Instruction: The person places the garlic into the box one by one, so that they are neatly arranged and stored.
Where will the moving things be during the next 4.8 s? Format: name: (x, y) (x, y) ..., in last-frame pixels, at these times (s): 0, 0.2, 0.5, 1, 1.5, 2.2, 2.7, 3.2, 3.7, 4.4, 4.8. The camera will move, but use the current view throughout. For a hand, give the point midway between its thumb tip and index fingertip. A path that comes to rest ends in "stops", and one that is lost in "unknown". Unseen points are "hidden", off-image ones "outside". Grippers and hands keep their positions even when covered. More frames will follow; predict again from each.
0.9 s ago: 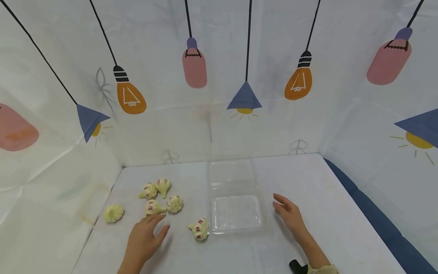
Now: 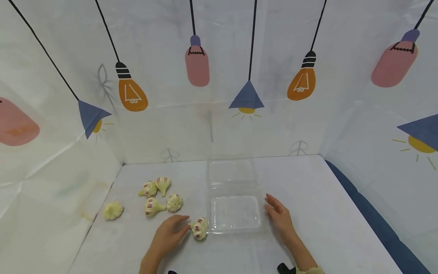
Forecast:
garlic bulb with purple streaks: (199, 229) (199, 229) (202, 228) (201, 228) (201, 228) (196, 221) (194, 210) (201, 203) (213, 198) (232, 193) (238, 192)
left hand: (188, 226) (191, 226) (192, 226) (193, 229) (195, 232) (189, 224) (189, 212) (199, 204) (210, 198) (232, 190) (239, 189)

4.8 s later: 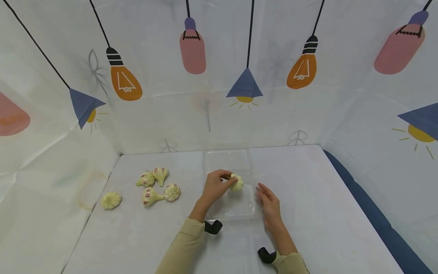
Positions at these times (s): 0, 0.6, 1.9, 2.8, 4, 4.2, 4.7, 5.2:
garlic bulb with purple streaks: (236, 183) (244, 185) (248, 188) (248, 189) (246, 191) stops
left hand: (237, 179) (246, 181) (251, 183) (251, 184) (247, 183) (246, 182) (233, 181) (209, 179)

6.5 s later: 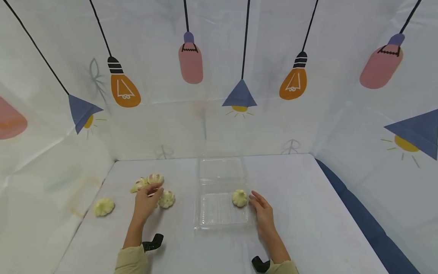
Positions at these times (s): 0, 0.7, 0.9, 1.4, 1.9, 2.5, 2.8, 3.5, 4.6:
garlic bulb with purple streaks: (167, 199) (170, 199) (171, 199) (171, 205) (170, 207) (170, 214) (171, 215) (174, 212) (204, 212)
left hand: (161, 188) (168, 192) (170, 195) (173, 203) (174, 207) (168, 209) (170, 210) (170, 209) (202, 209)

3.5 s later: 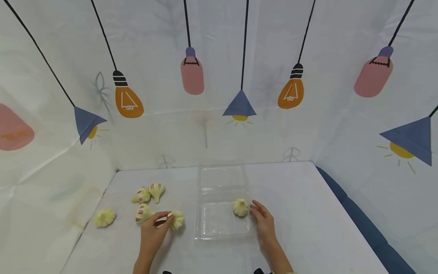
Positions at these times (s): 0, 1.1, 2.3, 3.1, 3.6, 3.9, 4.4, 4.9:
garlic bulb with purple streaks: (177, 220) (207, 219) (236, 222) (243, 223) stops
left hand: (172, 218) (204, 217) (238, 219) (245, 219) stops

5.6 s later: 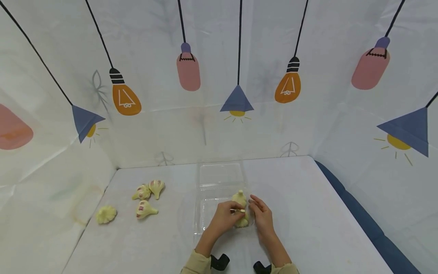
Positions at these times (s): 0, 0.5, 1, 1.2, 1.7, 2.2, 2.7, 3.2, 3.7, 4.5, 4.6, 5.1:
left hand: (246, 215) (245, 215) (241, 216) (239, 216) (228, 213) (212, 209) (182, 205) (158, 205) (145, 206) stops

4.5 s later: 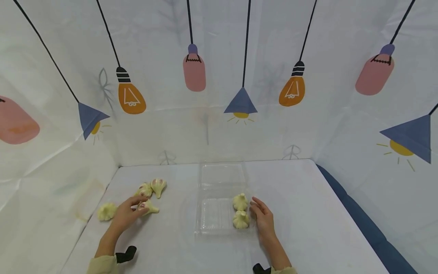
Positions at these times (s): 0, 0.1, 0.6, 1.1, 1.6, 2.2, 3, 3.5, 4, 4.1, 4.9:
garlic bulb with purple streaks: (146, 208) (146, 208) (147, 207) (143, 213) (149, 210) (159, 202) (171, 199) (182, 201) (194, 201) (196, 201) (213, 196)
left hand: (147, 206) (147, 207) (145, 206) (145, 209) (143, 209) (155, 201) (168, 198) (180, 199) (193, 199) (195, 198) (214, 192)

